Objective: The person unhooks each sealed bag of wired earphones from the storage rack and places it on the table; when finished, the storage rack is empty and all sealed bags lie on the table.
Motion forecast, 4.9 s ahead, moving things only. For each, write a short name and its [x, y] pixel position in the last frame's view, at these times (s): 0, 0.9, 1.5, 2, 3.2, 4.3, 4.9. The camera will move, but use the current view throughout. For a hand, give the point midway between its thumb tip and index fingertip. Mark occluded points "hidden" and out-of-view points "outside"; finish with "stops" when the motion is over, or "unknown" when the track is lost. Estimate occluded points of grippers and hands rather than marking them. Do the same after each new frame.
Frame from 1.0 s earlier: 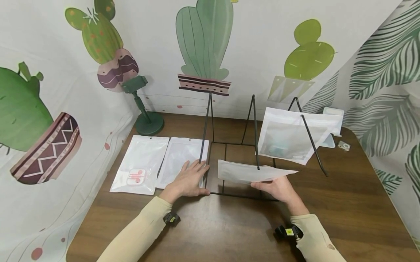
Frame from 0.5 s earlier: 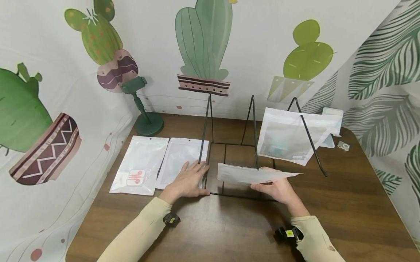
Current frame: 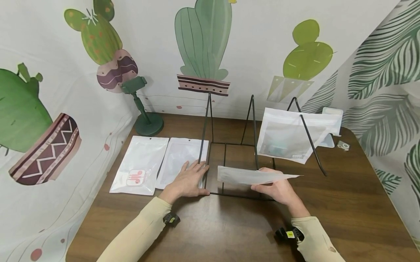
white sealed earphone bag: [254, 177] [258, 184] [272, 179] [283, 176] [306, 179] [308, 181] [304, 182]
right hand: [254, 184] [259, 191] [275, 194] [291, 195] [318, 197] [322, 193] [324, 192]

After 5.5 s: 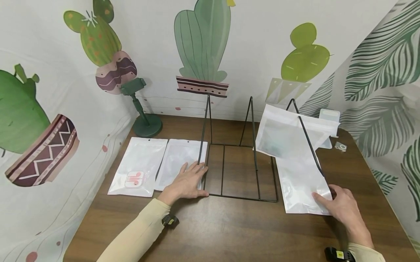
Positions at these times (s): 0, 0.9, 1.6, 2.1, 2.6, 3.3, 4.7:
large sealed bag with pale green earphone case: [293, 134] [293, 134] [293, 137] [292, 138] [291, 140] [296, 145] [300, 155]
right hand: [325, 190] [318, 163] [315, 147] [306, 142] [306, 147] [310, 151] [315, 161]

